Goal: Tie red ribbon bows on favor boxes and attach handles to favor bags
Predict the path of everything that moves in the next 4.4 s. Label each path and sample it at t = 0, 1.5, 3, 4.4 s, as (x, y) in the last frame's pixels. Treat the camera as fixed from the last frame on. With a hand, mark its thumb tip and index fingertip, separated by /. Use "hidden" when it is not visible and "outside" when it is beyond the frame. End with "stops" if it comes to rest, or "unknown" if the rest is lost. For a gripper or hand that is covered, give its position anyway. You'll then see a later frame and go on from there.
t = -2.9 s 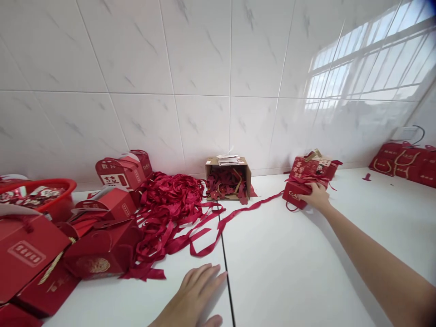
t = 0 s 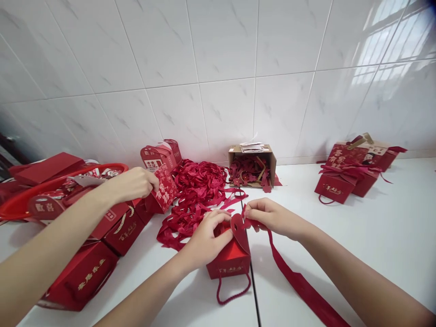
small red favor box with cord handle: (229, 252) (233, 254) (247, 267) (247, 256)
red satin ribbon: (283, 265) (260, 249) (238, 248) (249, 244)
left hand: (235, 228)/(238, 226) (229, 213)/(232, 213) (217, 247)/(209, 235) (229, 239)/(218, 249)
right hand: (244, 215)/(251, 225) (237, 220)/(229, 210) (223, 234)/(227, 238) (267, 243)/(264, 232)

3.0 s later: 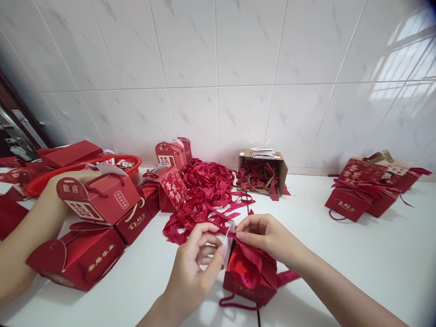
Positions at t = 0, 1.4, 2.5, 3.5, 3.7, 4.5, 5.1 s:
small red favor box with cord handle: (251, 272) (251, 261) (251, 261) (251, 261) (251, 261) (251, 261) (244, 261)
red satin ribbon: (249, 250) (259, 247) (260, 249) (267, 245) (266, 243) (274, 232) (271, 219)
left hand: (226, 246)/(218, 234) (238, 240)/(226, 249) (231, 242)/(220, 254) (222, 277)/(224, 288) (221, 262)/(218, 245) (227, 174)/(228, 167) (231, 131)/(232, 128)
right hand: (234, 235)/(236, 239) (277, 249)/(274, 238) (289, 254)/(305, 265) (289, 278)/(286, 287) (277, 267)/(275, 274) (305, 170)/(292, 169) (297, 152)/(282, 158)

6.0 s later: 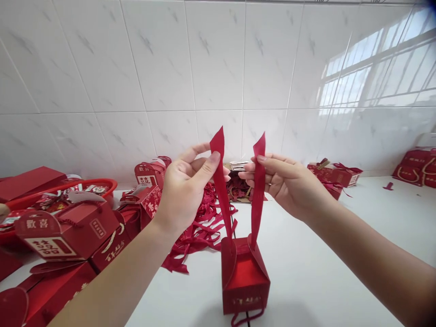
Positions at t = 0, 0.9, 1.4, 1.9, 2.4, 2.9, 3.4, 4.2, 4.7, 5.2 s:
small red favor box with cord handle: (245, 276) (236, 281) (236, 281) (236, 281) (236, 281) (236, 281) (236, 281) (230, 278) (229, 280) (232, 277)
red satin ribbon: (256, 218) (235, 189) (224, 211) (222, 215) (228, 211) (237, 263) (235, 265) (229, 266) (230, 258) (234, 258)
left hand: (221, 154)/(220, 148) (233, 189)/(221, 177) (225, 205)/(224, 199) (219, 204)/(219, 201) (216, 220)/(216, 194) (150, 274)/(163, 259) (223, 266)/(215, 261) (206, 292)/(202, 296) (224, 260)/(237, 253) (223, 269)/(240, 262)
right hand: (256, 157)/(256, 163) (238, 192)/(240, 200) (240, 209)/(228, 212) (247, 225)/(231, 225) (256, 216)/(241, 210) (318, 249)/(325, 260) (253, 269)/(245, 237) (265, 250)/(272, 265) (235, 257)/(234, 266) (241, 270)/(240, 273)

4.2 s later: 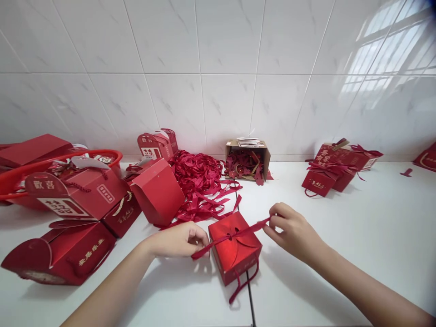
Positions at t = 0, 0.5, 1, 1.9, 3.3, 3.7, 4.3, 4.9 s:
small red favor box with cord handle: (234, 247) (235, 249) (237, 247) (235, 246) (300, 197) (316, 181) (314, 179) (314, 179)
red satin ribbon: (232, 236) (236, 230) (240, 230) (235, 233) (299, 178) (318, 165) (322, 168) (322, 168)
plain red favor bag: (158, 192) (158, 192) (158, 192) (158, 192) (158, 192) (183, 198) (223, 208) (223, 213)
left hand: (208, 256)/(204, 259) (227, 230)/(241, 225) (226, 238)/(243, 233) (226, 222)/(217, 236) unknown
right hand: (268, 224)/(274, 238) (239, 229)/(238, 236) (244, 240)/(243, 243) (261, 237)/(265, 242) (302, 197)/(301, 184) (312, 175)/(317, 166) (238, 195)/(235, 181) (237, 198)/(239, 197)

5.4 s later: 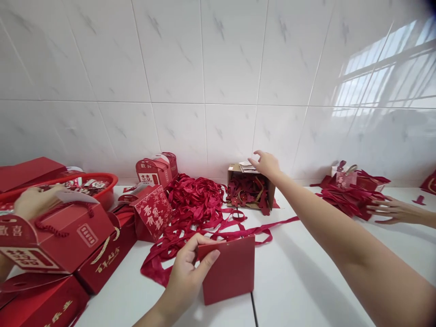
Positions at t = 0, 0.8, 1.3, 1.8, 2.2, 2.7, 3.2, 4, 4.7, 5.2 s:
plain red favor bag: (228, 269) (225, 269) (224, 277) (225, 276) (227, 276) (227, 275) (228, 280) (227, 278) (252, 269) (250, 271)
white illustrated folded card: (249, 167) (244, 159) (245, 235) (225, 260) (227, 263) (228, 261) (228, 267) (228, 265) (250, 266) (279, 281)
dark red handle strap: hidden hidden hidden hidden hidden hidden hidden (245, 199) (271, 199) (281, 246)
left hand: (218, 247)/(215, 250) (216, 248)/(213, 251) (217, 247)/(211, 245) (209, 247)/(212, 240) (219, 249)/(217, 247) (220, 251)/(218, 240) (225, 253)/(221, 255) (224, 251)/(221, 254) (249, 243)/(241, 246) (272, 290)/(289, 299)
right hand: (248, 158)/(253, 154) (244, 156)/(248, 155) (263, 216)/(258, 204) (238, 245)/(233, 240) (233, 246)/(236, 241) (234, 246)/(238, 244) (248, 222)/(237, 236) (245, 193)/(247, 192) (277, 196)/(272, 191) (298, 254)/(303, 250)

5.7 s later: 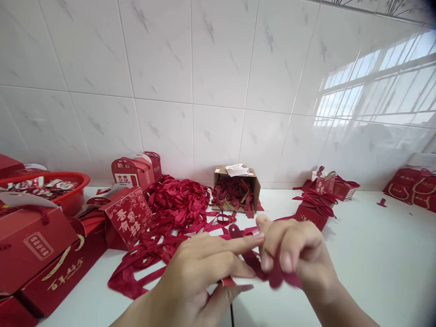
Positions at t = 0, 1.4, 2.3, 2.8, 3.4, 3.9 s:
plain red favor bag: (225, 277) (216, 254) (226, 290) (231, 284) (229, 269) (207, 235)
white illustrated folded card: (238, 284) (232, 239) (227, 268) (244, 253) (247, 274) (209, 224)
dark red handle strap: (262, 263) (251, 254) (253, 267) (259, 278) (256, 304) (222, 254)
left hand: (244, 277)/(264, 288) (231, 254)/(240, 245) (238, 258)/(251, 258) (243, 268)/(258, 263) (253, 308)/(254, 303) (207, 219)/(204, 218)
right hand: (282, 267)/(289, 274) (258, 247)/(252, 248) (260, 258)/(261, 274) (266, 260)/(273, 282) (252, 293)/(263, 273) (218, 265)/(220, 250)

